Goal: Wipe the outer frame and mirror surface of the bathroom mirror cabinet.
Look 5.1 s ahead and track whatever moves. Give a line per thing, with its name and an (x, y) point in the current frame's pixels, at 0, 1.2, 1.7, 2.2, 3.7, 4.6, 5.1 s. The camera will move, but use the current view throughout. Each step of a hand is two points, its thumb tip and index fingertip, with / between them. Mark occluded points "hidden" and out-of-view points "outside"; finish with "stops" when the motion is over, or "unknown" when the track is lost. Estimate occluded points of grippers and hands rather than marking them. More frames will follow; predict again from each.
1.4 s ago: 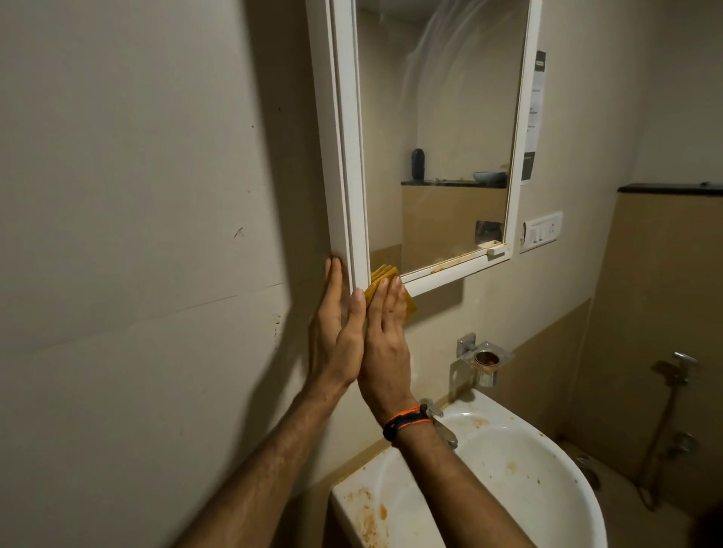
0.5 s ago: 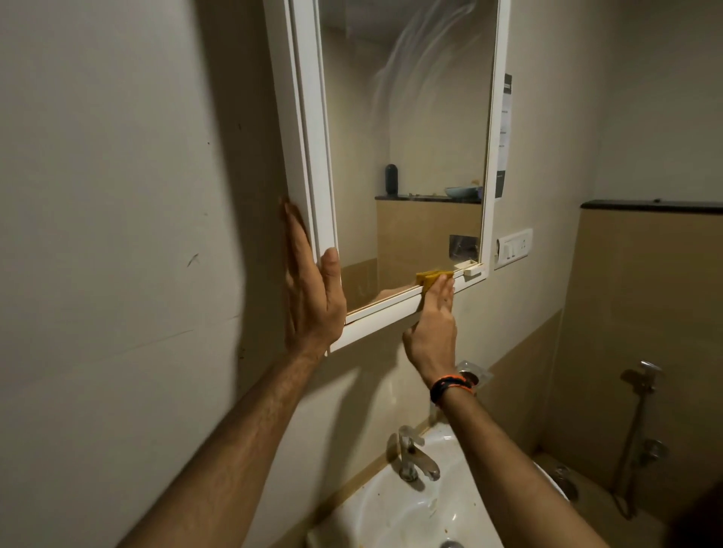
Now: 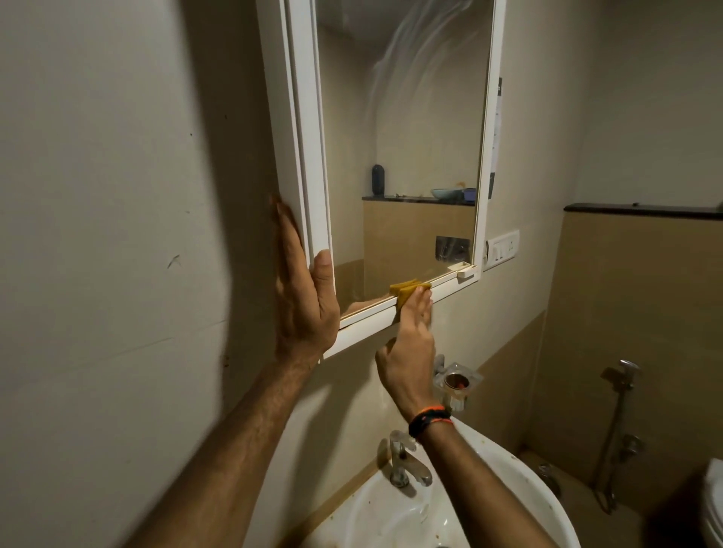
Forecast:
folded yellow cloth: (408, 293) (471, 266) (474, 270) (501, 262) (480, 191) (485, 125) (487, 125)
left hand: (319, 248)/(279, 211) (318, 251)/(282, 213) (319, 250)/(282, 214) (317, 252)/(283, 214) (306, 101)/(259, 55) (305, 103)/(260, 53) (300, 15)/outside
right hand: (390, 340)/(423, 285) (457, 292)/(478, 262) (458, 294)/(476, 268) (491, 277)/(489, 263) (475, 219)/(494, 176) (480, 154)/(502, 106) (477, 164)/(500, 113)

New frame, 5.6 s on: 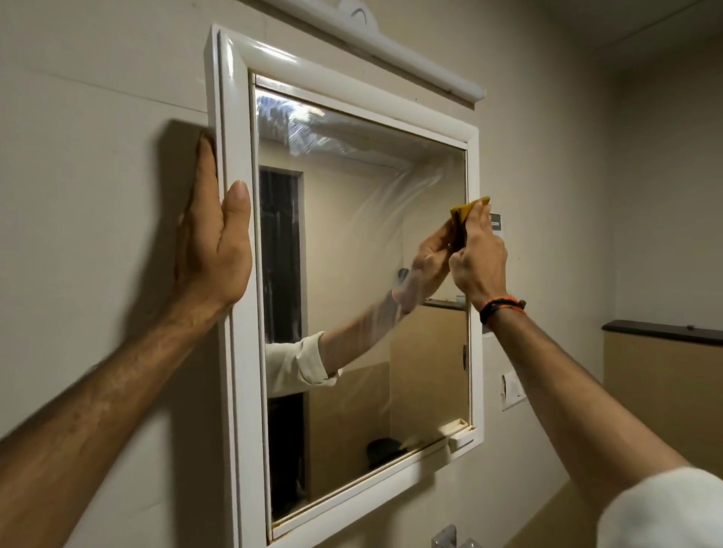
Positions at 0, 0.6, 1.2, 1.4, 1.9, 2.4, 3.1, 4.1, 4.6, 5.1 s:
folded yellow cloth: (469, 212) (468, 208) (468, 162) (467, 135) (473, 171) (457, 154) (449, 151) (420, 142) (298, 96) (283, 92)
right hand: (465, 248)/(483, 198) (468, 245)/(482, 195) (467, 202)/(482, 148) (466, 177)/(485, 121) (469, 201)/(481, 157) (454, 179)/(466, 141) (447, 161)/(458, 137) (415, 161)/(431, 127) (272, 127)/(292, 75) (252, 129)/(270, 72)

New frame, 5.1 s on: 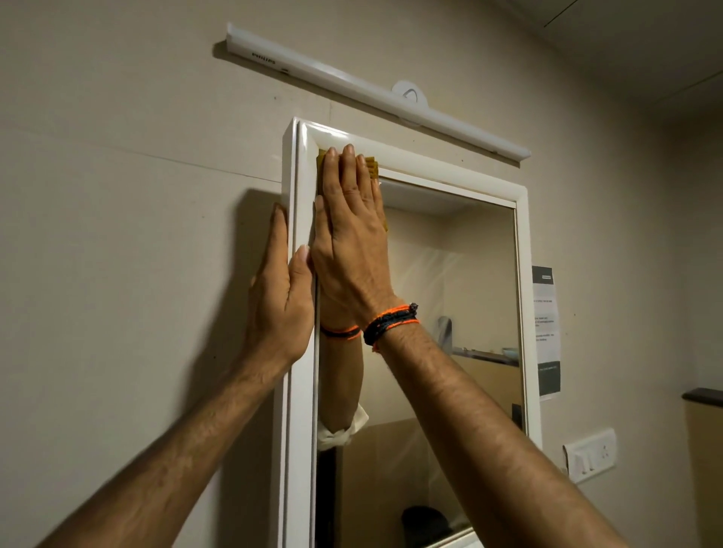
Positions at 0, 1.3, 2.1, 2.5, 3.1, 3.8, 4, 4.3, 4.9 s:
folded yellow cloth: (349, 168) (496, 247) (354, 229) (356, 263) (498, 278) (396, 297) (355, 300) (349, 340) (500, 337)
left hand: (300, 248)/(277, 207) (302, 249)/(279, 211) (300, 248)/(278, 212) (298, 277)/(277, 236) (299, 278)/(277, 238) (299, 278)/(276, 239) (299, 278)/(277, 240) (300, 332)/(277, 288) (297, 331)/(276, 290)
right hand: (320, 199)/(338, 153) (493, 263)/(505, 232) (324, 264)/(342, 218) (334, 298)/(347, 253) (495, 294)/(508, 265) (370, 327)/(390, 282) (322, 338)/(341, 289) (319, 381)/(334, 330) (494, 357)/(511, 325)

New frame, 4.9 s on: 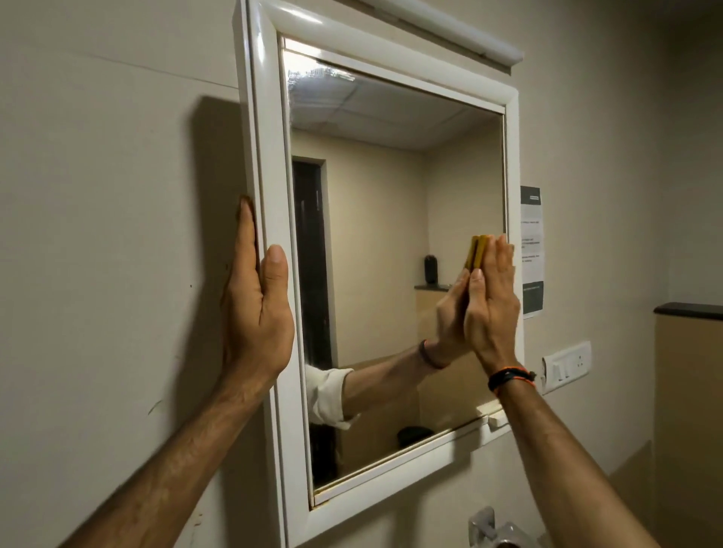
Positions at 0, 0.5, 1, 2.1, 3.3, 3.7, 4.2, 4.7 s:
folded yellow cloth: (485, 251) (486, 292) (335, 293) (492, 309) (340, 413) (440, 381) (498, 368) (353, 423)
left hand: (271, 247)/(244, 206) (270, 247)/(245, 208) (270, 247)/(244, 209) (273, 320)/(247, 278) (280, 372)/(253, 331) stops
right hand: (479, 271)/(496, 239) (478, 310)/(497, 279) (305, 333)/(323, 280) (486, 328)/(506, 297) (315, 459)/(332, 402) (423, 397)/(456, 370) (488, 373)/(514, 369) (332, 440)/(376, 405)

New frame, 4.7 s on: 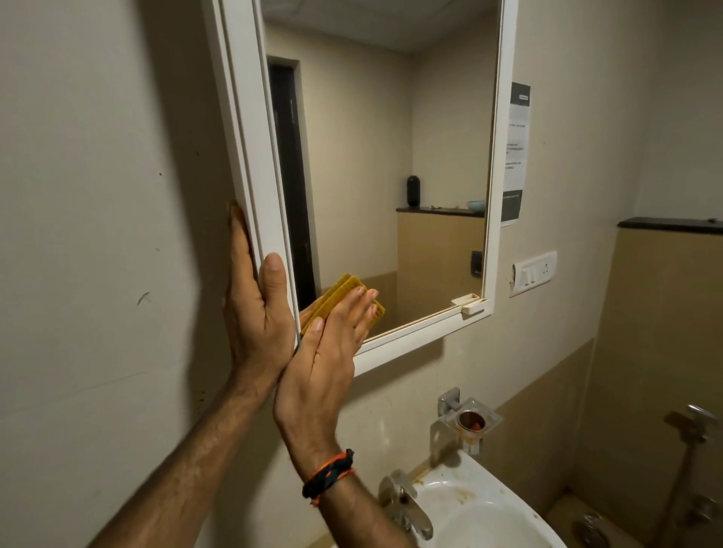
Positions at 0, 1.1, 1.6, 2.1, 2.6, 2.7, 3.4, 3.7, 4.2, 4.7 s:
folded yellow cloth: (341, 303) (449, 235) (334, 238) (374, 194) (467, 184) (467, 175) (314, 127) (308, 72) (415, 71) (473, 69)
left hand: (267, 256)/(235, 218) (263, 211)/(228, 171) (262, 210)/(228, 170) (251, 134)/(217, 91) (250, 135)/(218, 93) (251, 137)/(217, 94) (253, 135)/(218, 93) (244, 68)/(203, 28) (234, 12)/outside (233, 18)/outside
right hand: (322, 317)/(363, 287) (436, 254)/(462, 222) (305, 280)/(319, 229) (353, 236)/(370, 184) (460, 202)/(479, 169) (461, 192)/(480, 159) (285, 178)/(295, 122) (280, 130)/(291, 59) (406, 104)/(428, 52) (466, 91)/(486, 52)

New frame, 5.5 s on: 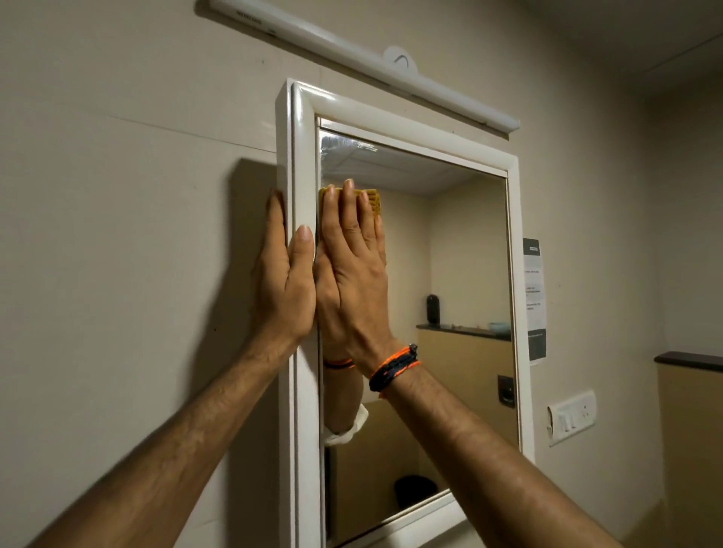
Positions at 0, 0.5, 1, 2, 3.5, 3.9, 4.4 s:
folded yellow cloth: (352, 205) (350, 138) (438, 170) (484, 188) (295, 499) outside outside
left hand: (301, 227)/(276, 194) (292, 153)/(272, 130) (289, 158)/(269, 134) (301, 156)/(280, 136) (235, 481)/(280, 436) outside outside
right hand: (324, 244)/(339, 192) (321, 171)/(337, 119) (431, 196)/(445, 154) (474, 213)/(491, 167) outside/(302, 487) outside outside

